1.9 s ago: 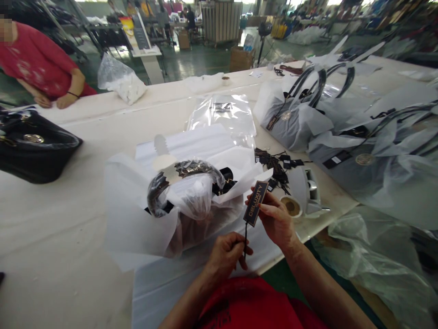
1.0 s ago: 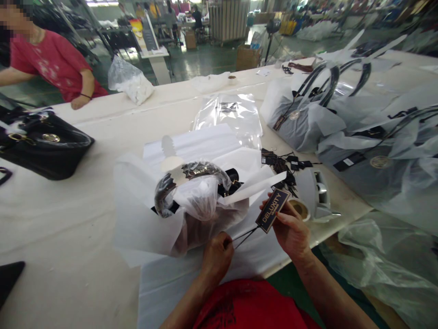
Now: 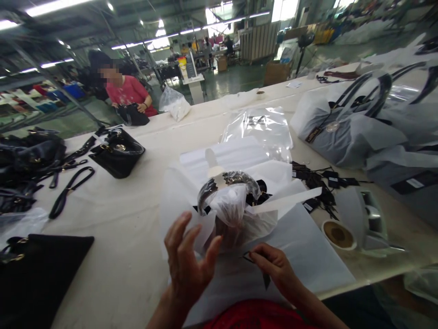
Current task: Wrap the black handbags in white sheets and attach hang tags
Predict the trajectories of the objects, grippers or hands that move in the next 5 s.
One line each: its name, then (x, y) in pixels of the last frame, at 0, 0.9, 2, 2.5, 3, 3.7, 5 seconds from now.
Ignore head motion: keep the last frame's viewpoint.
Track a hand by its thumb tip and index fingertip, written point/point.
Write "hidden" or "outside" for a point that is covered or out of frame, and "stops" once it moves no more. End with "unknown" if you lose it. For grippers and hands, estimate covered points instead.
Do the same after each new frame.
black hang tag with string: (264, 272) hidden hidden hidden (237, 259) (232, 256) (222, 227)
left hand: (217, 233)/(204, 223) (198, 229)/(203, 221) (204, 221)/(203, 224) (201, 232)/(202, 242) (212, 240)/(213, 252) (225, 262)/(217, 265) (229, 276)/(224, 256)
right hand: (251, 253)/(254, 263) (215, 214)/(215, 218) (215, 223)/(213, 225) (219, 227)/(214, 228) (221, 235)/(215, 229) (240, 275)/(226, 262) (216, 235)/(218, 239)

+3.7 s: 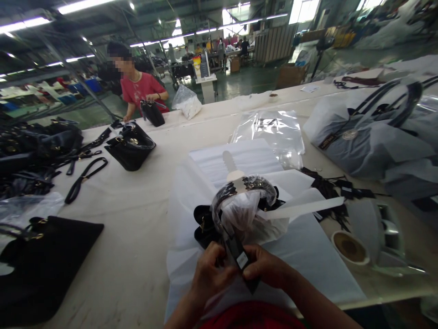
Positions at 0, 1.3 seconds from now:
black hang tag with string: (240, 257) (230, 227)
left hand: (233, 263)/(225, 265) (235, 277)/(231, 256)
right hand: (248, 277)/(234, 262) (225, 235)/(226, 239)

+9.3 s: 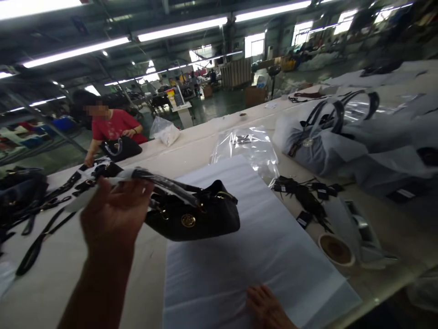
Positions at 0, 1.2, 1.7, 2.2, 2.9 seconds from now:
white wrapping sheet: (236, 256) (236, 256) (236, 256) (236, 256) (242, 247)
right hand: (261, 318)/(245, 303) (322, 274)/(318, 276) (349, 294)/(339, 284) (333, 288)/(332, 291) (271, 240)/(260, 233)

